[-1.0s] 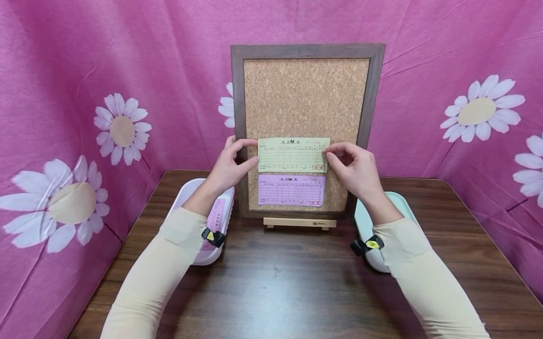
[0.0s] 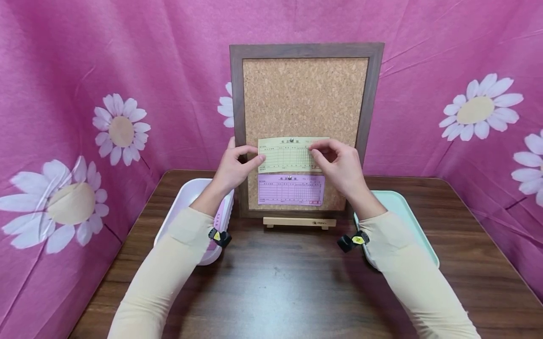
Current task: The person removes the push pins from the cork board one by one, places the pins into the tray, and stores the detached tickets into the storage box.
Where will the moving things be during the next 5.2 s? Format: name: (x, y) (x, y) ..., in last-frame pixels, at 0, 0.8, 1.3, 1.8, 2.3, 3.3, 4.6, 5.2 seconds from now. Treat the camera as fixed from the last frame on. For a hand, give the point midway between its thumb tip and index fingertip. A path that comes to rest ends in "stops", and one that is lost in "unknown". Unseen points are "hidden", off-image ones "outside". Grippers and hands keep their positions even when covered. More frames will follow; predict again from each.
right hand: (319, 148) (305, 143) (299, 141) (298, 140) (298, 140) (299, 141) (302, 142) (306, 144)

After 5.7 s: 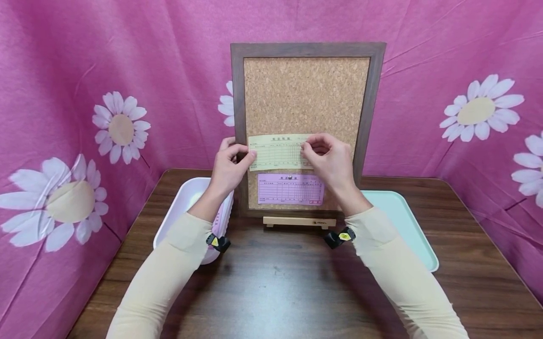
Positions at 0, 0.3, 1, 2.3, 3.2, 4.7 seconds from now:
yellow paper ticket: (283, 153) (279, 151) (263, 146) (248, 144) (233, 144) (205, 153)
small metal push pin: (305, 142) (311, 143) (322, 147) (336, 151) (342, 155) (353, 162)
left hand: (258, 153) (253, 153) (238, 149) (222, 146) (206, 137) (183, 131)
right hand: (312, 143) (319, 144) (330, 147) (345, 151) (352, 155) (364, 163)

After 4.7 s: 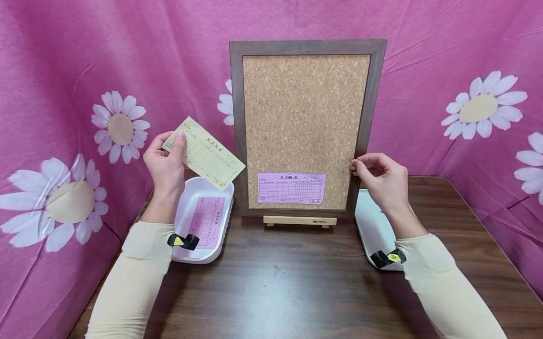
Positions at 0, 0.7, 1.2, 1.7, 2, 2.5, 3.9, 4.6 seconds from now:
yellow paper ticket: (204, 153) (192, 154) (189, 163) (189, 172) (190, 179) (189, 191) (197, 208) (204, 217)
small metal push pin: (354, 161) (359, 163) (364, 165) (369, 169) (373, 173) (379, 181) (379, 204) (380, 209)
left hand: (182, 131) (175, 132) (176, 135) (179, 140) (186, 147) (192, 160) (205, 183) (211, 191)
right hand: (365, 162) (370, 164) (375, 167) (380, 170) (384, 174) (390, 183) (388, 205) (389, 211)

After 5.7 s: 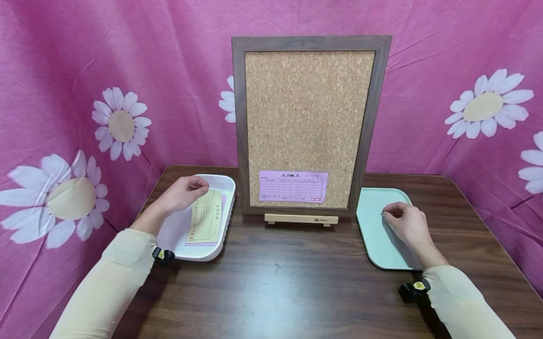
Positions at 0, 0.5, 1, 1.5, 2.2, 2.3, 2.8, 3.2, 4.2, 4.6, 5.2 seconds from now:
left hand: (211, 189) (207, 185) (206, 181) (206, 179) (215, 180) (216, 180) (225, 178) (230, 178) (239, 176) (243, 178) (252, 181)
right hand: (393, 213) (395, 209) (402, 204) (402, 200) (396, 196) (395, 195) (388, 192) (383, 190) (366, 187) (361, 187) (350, 185)

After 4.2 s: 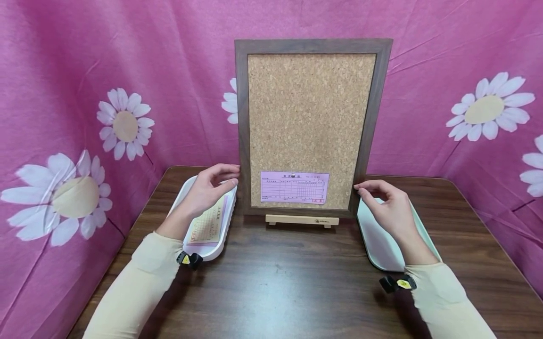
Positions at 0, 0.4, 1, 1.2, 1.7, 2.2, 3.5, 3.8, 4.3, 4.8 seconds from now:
left hand: (241, 177) (245, 178) (253, 181) (257, 182) (262, 182) (264, 182) stops
right hand: (367, 188) (361, 188) (351, 187) (348, 185) (344, 185) (342, 184) (337, 184) (336, 184) (333, 184) (331, 184)

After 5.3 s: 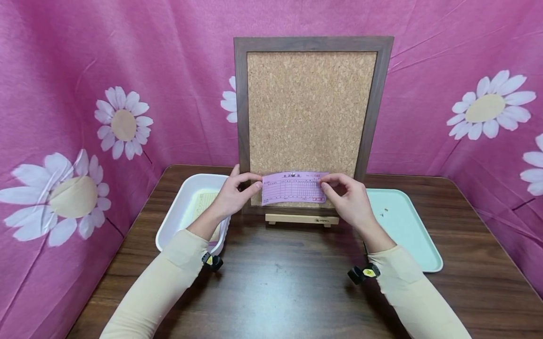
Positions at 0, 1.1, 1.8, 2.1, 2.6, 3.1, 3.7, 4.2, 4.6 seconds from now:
right hand: (328, 183) (314, 181) (303, 178) stops

